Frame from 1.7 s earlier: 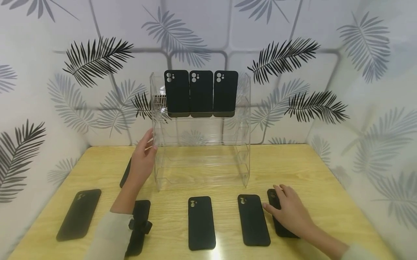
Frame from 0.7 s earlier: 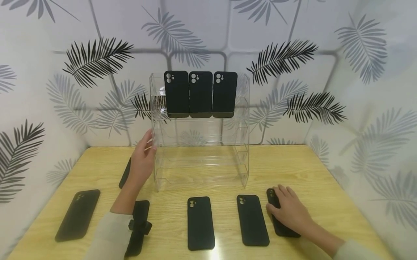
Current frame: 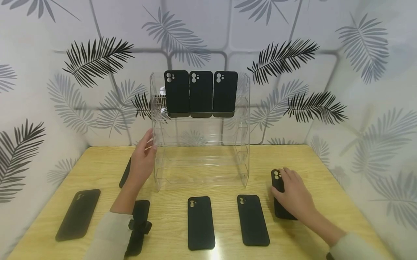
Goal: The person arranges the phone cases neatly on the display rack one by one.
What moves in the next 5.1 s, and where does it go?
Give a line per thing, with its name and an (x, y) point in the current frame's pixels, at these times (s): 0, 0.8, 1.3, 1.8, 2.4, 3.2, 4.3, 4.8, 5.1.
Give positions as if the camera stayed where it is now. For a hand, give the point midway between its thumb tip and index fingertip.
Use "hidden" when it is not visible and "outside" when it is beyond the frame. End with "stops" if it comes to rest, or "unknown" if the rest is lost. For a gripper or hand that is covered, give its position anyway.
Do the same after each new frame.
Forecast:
black phone case: (285, 194) (265, 172) (252, 162) (234, 147) (225, 127) (222, 113) (220, 119) stops
right hand: (271, 174) (255, 155) (241, 146) (225, 133) (219, 113) (215, 102) (215, 106) (215, 114) (224, 136)

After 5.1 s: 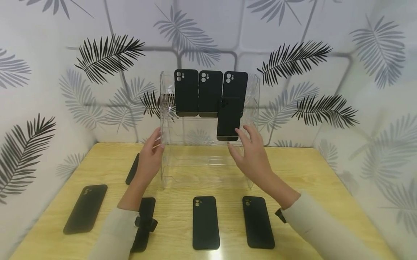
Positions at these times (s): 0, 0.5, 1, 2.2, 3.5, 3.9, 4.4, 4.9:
black phone case: (259, 222) (259, 222) (259, 222) (256, 223) (253, 208) (249, 191) (237, 165) (220, 139)
right hand: (232, 137) (249, 163) (241, 183) (239, 200) (241, 186) (238, 171) (229, 145) (219, 123)

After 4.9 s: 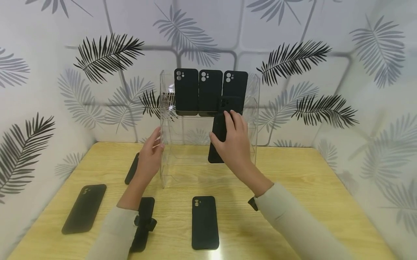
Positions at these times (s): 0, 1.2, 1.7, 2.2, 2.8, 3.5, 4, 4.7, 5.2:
black phone case: (220, 139) (206, 111) (207, 117) stops
right hand: (218, 123) (203, 99) (201, 104) (203, 104) (204, 104) (204, 107) (206, 134) (198, 183) (194, 200)

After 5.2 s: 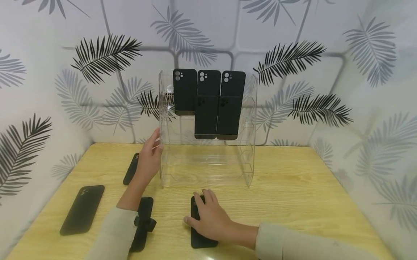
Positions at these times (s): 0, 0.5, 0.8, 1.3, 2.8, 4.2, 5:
black phone case: (204, 222) (204, 222) (204, 221) (203, 218) (204, 212) (201, 170) (195, 141)
right hand: (192, 199) (193, 202) (195, 200) (195, 196) (194, 196) (195, 153) (193, 124)

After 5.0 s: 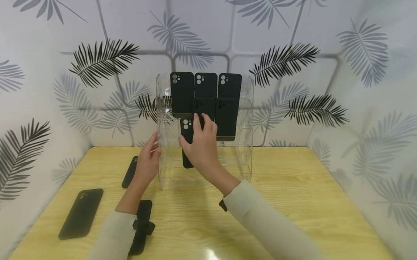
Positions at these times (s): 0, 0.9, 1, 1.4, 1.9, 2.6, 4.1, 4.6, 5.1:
black phone case: (192, 142) (182, 113) (182, 113) (181, 112) (179, 108) (179, 118) stops
right hand: (190, 126) (181, 99) (180, 99) (179, 98) (177, 96) (178, 105) (241, 122) (246, 130) (249, 133)

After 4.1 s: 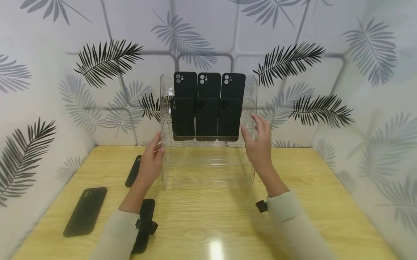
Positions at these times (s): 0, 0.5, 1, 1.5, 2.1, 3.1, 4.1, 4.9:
black phone case: (141, 226) (141, 226) (141, 226) (141, 226) (141, 226) (138, 227) (147, 214) (172, 188)
left hand: (167, 138) (167, 138) (167, 138) (165, 141) (162, 177) (159, 202) (163, 188) (184, 166)
right hand: (244, 122) (250, 130) (252, 134) stops

